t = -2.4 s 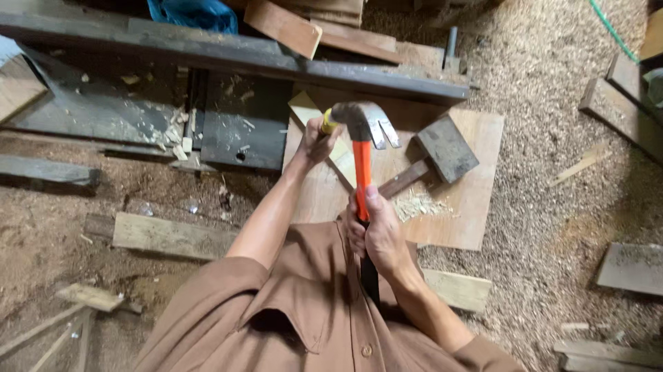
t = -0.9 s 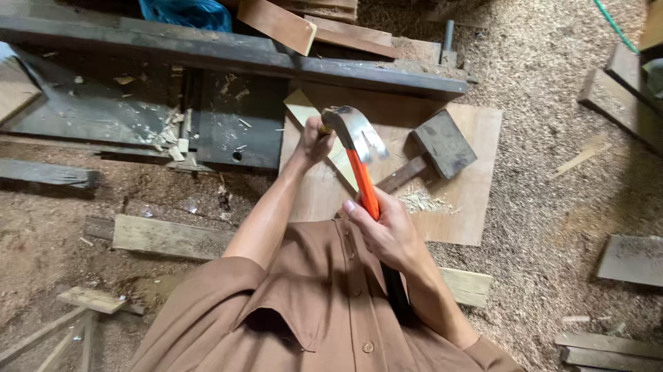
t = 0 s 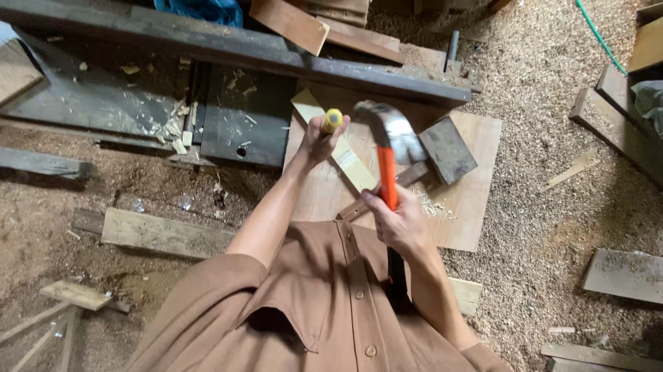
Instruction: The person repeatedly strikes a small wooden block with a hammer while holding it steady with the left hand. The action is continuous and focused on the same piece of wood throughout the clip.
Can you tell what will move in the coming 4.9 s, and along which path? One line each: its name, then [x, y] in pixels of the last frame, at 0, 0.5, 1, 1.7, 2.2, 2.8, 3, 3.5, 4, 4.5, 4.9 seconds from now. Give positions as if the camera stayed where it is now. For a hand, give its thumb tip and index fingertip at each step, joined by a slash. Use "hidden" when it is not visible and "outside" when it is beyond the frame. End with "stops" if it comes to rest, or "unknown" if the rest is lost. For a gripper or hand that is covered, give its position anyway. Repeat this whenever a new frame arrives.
claw hammer with orange and black handle: [386, 170] [362, 173] [374, 172] [364, 170] [362, 178] [366, 173] [368, 178] [368, 173] [371, 172] [373, 177] [378, 174]
left hand: [346, 119]/[337, 133] [342, 129]/[351, 132] [340, 123]/[337, 129] [338, 127]/[341, 126] [342, 127]/[343, 131] [338, 129]/[345, 127] stops
right hand: [365, 190]/[367, 199] [352, 194]/[361, 205] [360, 191]/[358, 199] [354, 189]/[353, 198] [355, 198]/[352, 198] [357, 194]/[362, 208] [356, 192]/[356, 201] [357, 191]/[365, 207] [364, 190]/[366, 191] [361, 196]/[361, 202] [365, 196]/[366, 206]

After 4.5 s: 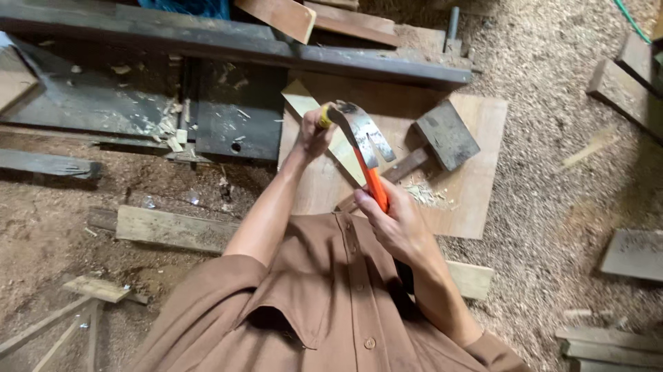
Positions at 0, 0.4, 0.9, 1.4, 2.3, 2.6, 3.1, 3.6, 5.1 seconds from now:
claw hammer with orange and black handle: [370, 174] [374, 170] [369, 168] [366, 170] [366, 166] [370, 163] [368, 163] [356, 164] [367, 161]
right hand: [357, 193]/[359, 199] [361, 194]/[363, 203] [356, 192]/[360, 201] [353, 184]/[360, 199] [377, 184]/[369, 211] [379, 179]/[369, 204] [377, 180]/[371, 207] [366, 183]/[370, 201] [382, 175]/[375, 207]

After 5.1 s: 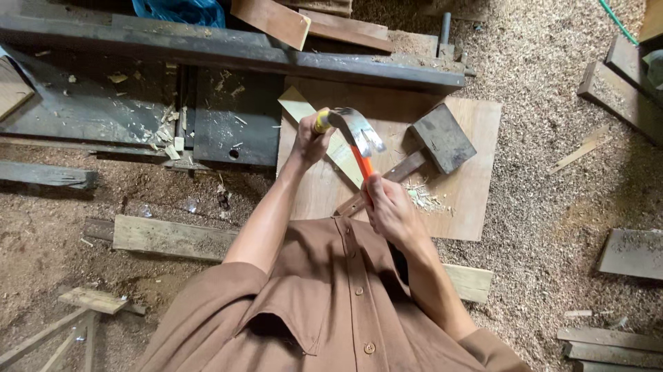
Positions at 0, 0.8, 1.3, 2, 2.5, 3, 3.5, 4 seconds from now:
claw hammer with orange and black handle: [363, 163] [361, 165] [368, 167] [367, 166] [361, 169] [361, 162] [365, 173] [372, 176]
right hand: [378, 176]/[371, 208] [371, 179]/[366, 207] [376, 179]/[369, 209] [375, 183]/[371, 211] [369, 185]/[364, 209] [358, 173]/[365, 201] [352, 192]/[351, 185] [357, 198]/[363, 208]

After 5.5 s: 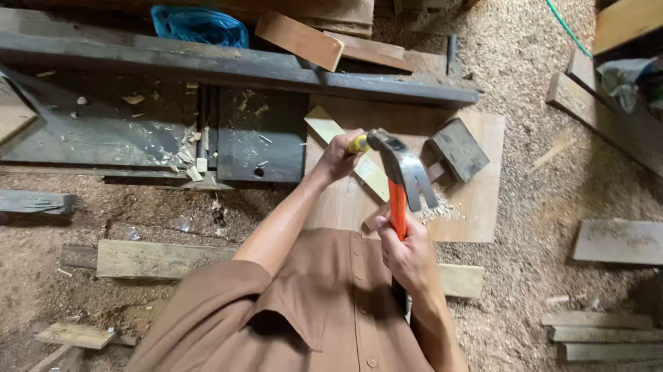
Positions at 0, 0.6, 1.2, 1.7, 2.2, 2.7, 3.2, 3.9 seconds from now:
claw hammer with orange and black handle: [397, 202] [386, 196] [398, 204] [393, 200] [384, 196] [388, 195] [409, 191] [384, 182]
yellow-handled chisel: [356, 145] [355, 147] [356, 146] [356, 146] [355, 146] [355, 145] [354, 122] [361, 124]
left hand: [363, 150]/[365, 145] [365, 146]/[366, 144] [363, 147]/[363, 145] [363, 147]/[363, 145] [366, 147]/[365, 145] [371, 151]/[366, 143] [378, 118]/[367, 130] [379, 127]/[366, 132]
right hand: [381, 222]/[380, 231] [377, 221]/[372, 224] [380, 223]/[376, 231] [378, 218]/[374, 229] [374, 216]/[371, 221] [377, 220]/[374, 227] [394, 218]/[392, 225] [375, 204]/[374, 210]

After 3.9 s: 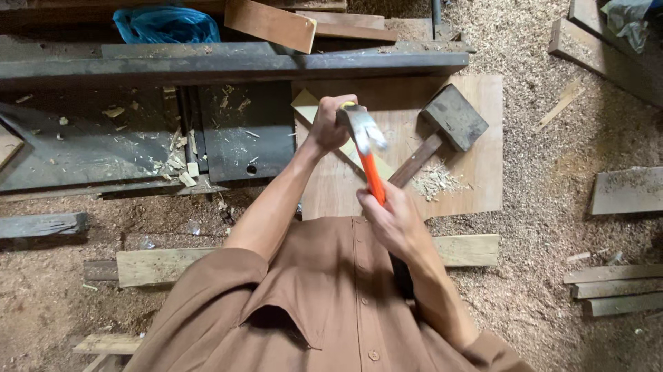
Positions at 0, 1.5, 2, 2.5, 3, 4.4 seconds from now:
claw hammer with orange and black handle: [370, 168] [379, 168] [376, 170] [398, 169] [412, 184] [388, 170]
yellow-handled chisel: [343, 111] [342, 116] [342, 117] [308, 109] [329, 118] [354, 129]
left hand: [362, 112]/[349, 118] [359, 116]/[358, 111] [361, 112]/[350, 116] [334, 119]/[326, 113] [347, 126]/[341, 124] [372, 139]/[366, 133]
right hand: [362, 193]/[362, 199] [365, 186]/[368, 198] [367, 187]/[368, 197] [387, 193]/[385, 200] [394, 206]/[397, 216] [381, 189]/[387, 202]

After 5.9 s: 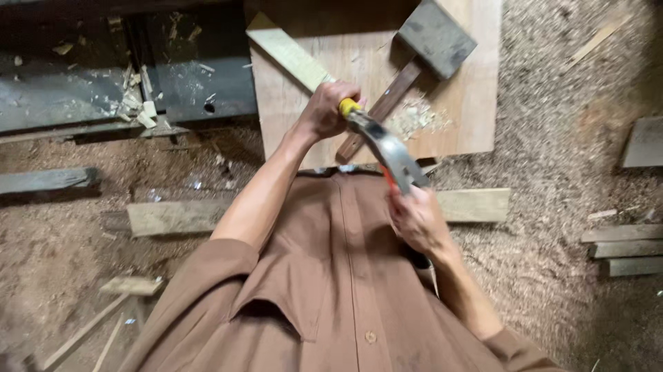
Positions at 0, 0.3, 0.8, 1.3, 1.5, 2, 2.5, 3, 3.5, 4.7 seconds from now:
claw hammer with orange and black handle: [392, 174] [391, 186] [389, 169] [383, 148] [390, 159] [381, 131] [383, 148] [385, 138] [387, 139] [394, 146]
yellow-handled chisel: [348, 107] [341, 110] [340, 111] [338, 100] [336, 95] [336, 77] [333, 73] [335, 87] stops
left hand: [361, 104]/[349, 109] [354, 99]/[342, 109] [354, 101]/[340, 112] [357, 100]/[343, 108] [354, 91]/[342, 98] [350, 76]/[345, 80] [350, 77]/[345, 83] [354, 80]/[342, 91] [352, 85]/[341, 95] [353, 89]/[339, 96]
right hand: [391, 185]/[394, 207] [396, 187]/[398, 208] [397, 174]/[384, 179] [388, 170]/[389, 194] [396, 166]/[391, 186] [392, 150]/[396, 180] [389, 164]/[386, 178] [393, 151]/[379, 134] [395, 155]/[392, 178] [402, 157]/[398, 178]

